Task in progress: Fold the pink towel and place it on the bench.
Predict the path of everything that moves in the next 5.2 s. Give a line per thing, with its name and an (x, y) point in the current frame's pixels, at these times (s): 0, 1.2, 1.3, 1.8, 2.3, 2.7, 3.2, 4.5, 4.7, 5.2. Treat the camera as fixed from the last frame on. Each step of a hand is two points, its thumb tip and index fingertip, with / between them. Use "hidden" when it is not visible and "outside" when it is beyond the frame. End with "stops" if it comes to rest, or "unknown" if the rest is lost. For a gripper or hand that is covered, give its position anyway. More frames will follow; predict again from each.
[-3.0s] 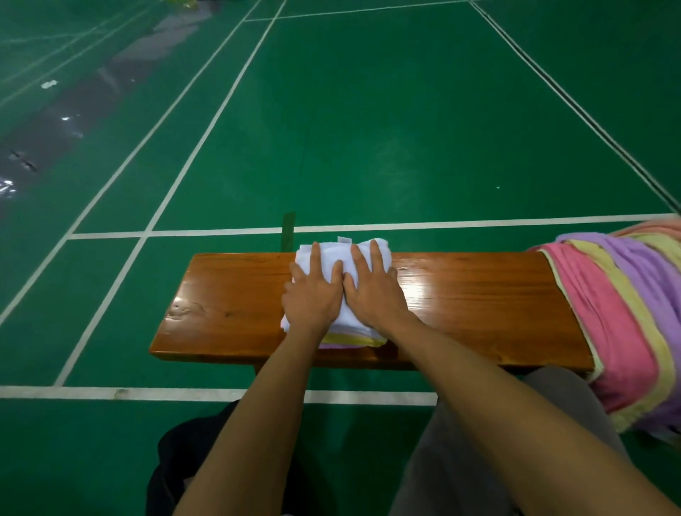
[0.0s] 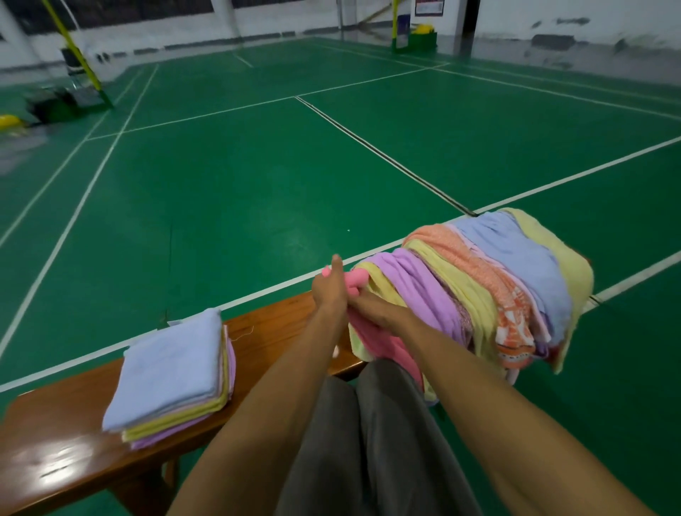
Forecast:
pink towel: (375, 330) (357, 296) (352, 293) (336, 279) (307, 289) (305, 279) (304, 247) (292, 244) stops
left hand: (339, 262)/(345, 276) (316, 228)/(327, 237) (306, 229)/(316, 240) (297, 209)/(306, 221) (284, 207)/(299, 216) (233, 219)/(252, 230) (235, 209)/(243, 212) (171, 178)/(187, 190) (177, 192)/(180, 196) (196, 201)/(197, 181)
right hand: (344, 293)/(345, 295) (344, 273)/(332, 268) (334, 247)/(328, 263) (320, 217)/(319, 231) (280, 201)/(283, 237) (331, 204)/(327, 215) (328, 189)/(342, 192) (377, 142)/(372, 178) (340, 149)/(345, 175) (343, 164)/(363, 160)

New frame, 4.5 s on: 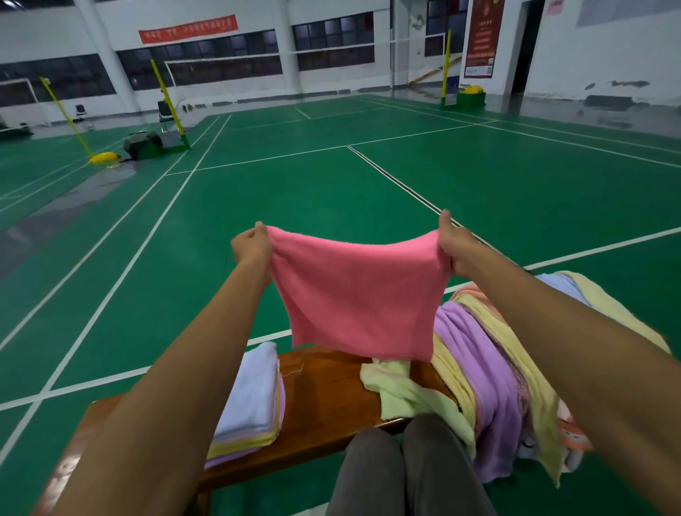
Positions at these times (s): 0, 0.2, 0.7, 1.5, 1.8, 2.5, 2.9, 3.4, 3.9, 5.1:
pink towel: (360, 294) (358, 294) (357, 290) (353, 288) (351, 288) (355, 281) (359, 271) (355, 292) (366, 306) (375, 361)
left hand: (261, 226)/(273, 237) (264, 238)/(267, 242) (278, 248)/(281, 229) (254, 240)/(257, 234) (252, 244)/(256, 239) (271, 231)/(267, 225) (266, 221)/(269, 228) (266, 224)/(270, 230) (291, 287)/(291, 296) (307, 329)/(307, 336)
right hand: (444, 207)/(434, 237) (411, 212)/(413, 235) (410, 224)/(428, 221) (442, 218)/(434, 218) (442, 217)/(434, 215) (432, 209)/(428, 215) (425, 215)/(426, 216) (425, 217)/(421, 216) (437, 268)/(436, 268) (436, 319)/(435, 323)

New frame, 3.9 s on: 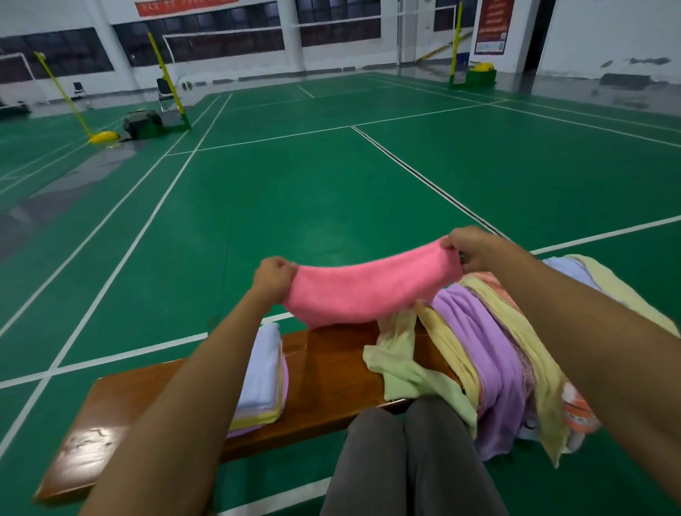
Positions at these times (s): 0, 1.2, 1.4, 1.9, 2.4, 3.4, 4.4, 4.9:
pink towel: (370, 287) (381, 332) (382, 334) (386, 337) (376, 335) (339, 345) (316, 362) (328, 365)
left hand: (294, 267)/(294, 277) (309, 310)/(310, 318) (313, 323)/(313, 328) (394, 335)/(388, 318) (407, 346)/(396, 325) (325, 339)/(302, 344) (305, 369)/(283, 340) (351, 362)/(333, 337)
right hand: (444, 249)/(443, 249) (441, 301)/(440, 306) (436, 309)/(441, 316) (419, 334)/(433, 331) (420, 315)/(422, 310) (360, 344)/(376, 332) (344, 358)/(352, 359) (365, 352)/(367, 339)

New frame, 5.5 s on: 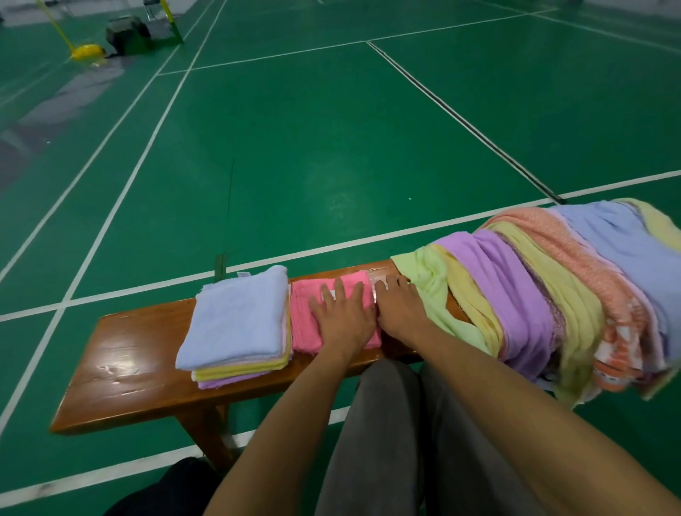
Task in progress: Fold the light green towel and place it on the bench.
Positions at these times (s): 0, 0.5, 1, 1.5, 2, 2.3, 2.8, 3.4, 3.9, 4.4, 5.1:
light green towel: (434, 296) (438, 292) (457, 282) (419, 271) (417, 281) (411, 278) (408, 239) (413, 258) (414, 230) (413, 226) (422, 213)
left hand: (373, 300)/(360, 283) (421, 293)/(407, 301) (408, 253)/(404, 255) (382, 207)/(397, 214) (389, 210)/(399, 214) (395, 225)/(396, 234) (391, 189)/(394, 200) (352, 195)/(348, 197) (329, 164)/(317, 162) (309, 170)/(310, 145) (309, 148)/(300, 154)
right hand: (378, 301)/(379, 285) (424, 290)/(423, 294) (438, 227)/(437, 239) (427, 194)/(391, 224) (405, 223)/(398, 243) (398, 205)/(397, 204) (418, 200)/(421, 200) (448, 157)/(428, 183) (468, 121)/(444, 173) (467, 130)/(475, 141) (505, 142)/(505, 131)

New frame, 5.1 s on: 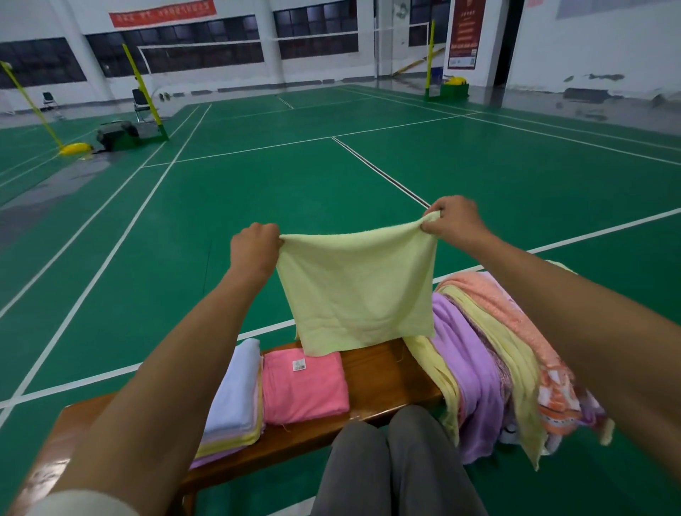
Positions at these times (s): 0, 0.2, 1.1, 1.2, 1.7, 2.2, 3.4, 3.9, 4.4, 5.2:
light green towel: (359, 287) (364, 279) (370, 283) (370, 285) (366, 266) (372, 298) (392, 358) (385, 349) (384, 353) (387, 356)
left hand: (275, 238)/(268, 243) (276, 228)/(272, 234) (272, 229)/(281, 225) (284, 230)/(286, 227) (282, 204)/(279, 213) (281, 220)/(278, 228) (319, 325)/(313, 328) (317, 311)/(311, 314) (399, 364)/(392, 340) (396, 337)/(399, 339)
right hand: (425, 228)/(425, 219) (435, 216)/(442, 212) (461, 226)/(449, 223) (449, 228)/(449, 223) (452, 201)/(451, 216) (443, 220)/(444, 225) (448, 323)/(454, 326) (436, 298)/(442, 301) (428, 332)/(437, 324) (409, 317)/(416, 314)

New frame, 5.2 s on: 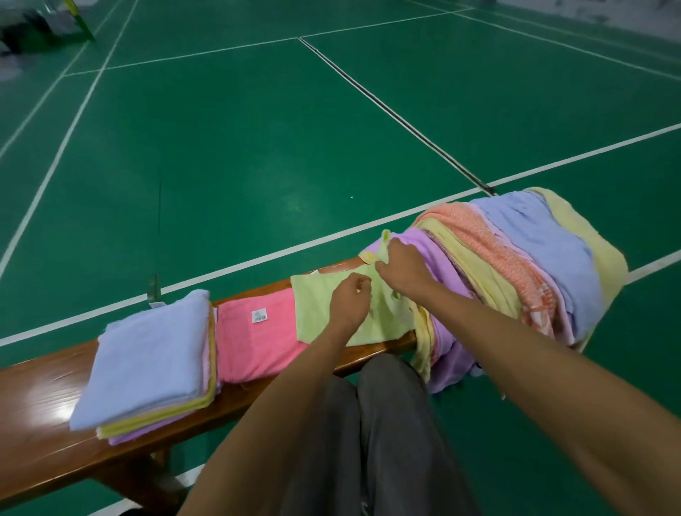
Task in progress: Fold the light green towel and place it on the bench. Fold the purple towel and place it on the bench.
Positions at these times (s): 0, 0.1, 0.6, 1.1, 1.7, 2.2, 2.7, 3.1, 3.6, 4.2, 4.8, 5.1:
light green towel: (356, 303) (352, 304) (335, 307) (336, 307) (309, 284) (261, 312) (269, 327) (259, 331) stops
left hand: (366, 281)/(370, 283) (349, 271)/(365, 279) (309, 295)/(295, 291) (313, 298)/(302, 297) (288, 270)/(306, 283) (229, 314)/(213, 308) (243, 342)/(234, 292) (269, 332)/(263, 306) (268, 335)/(255, 308) (280, 326)/(272, 304) (373, 284)/(368, 281) (407, 292)/(397, 286)
right hand: (381, 260)/(389, 256) (357, 264)/(366, 260) (349, 290)/(352, 286) (340, 295)/(366, 285) (303, 264)/(312, 259) (283, 306)/(289, 300) (290, 332)/(306, 301) (275, 332)/(278, 301) (276, 330)/(274, 300) (286, 330)/(277, 297) (382, 298)/(376, 259) (414, 302)/(415, 283)

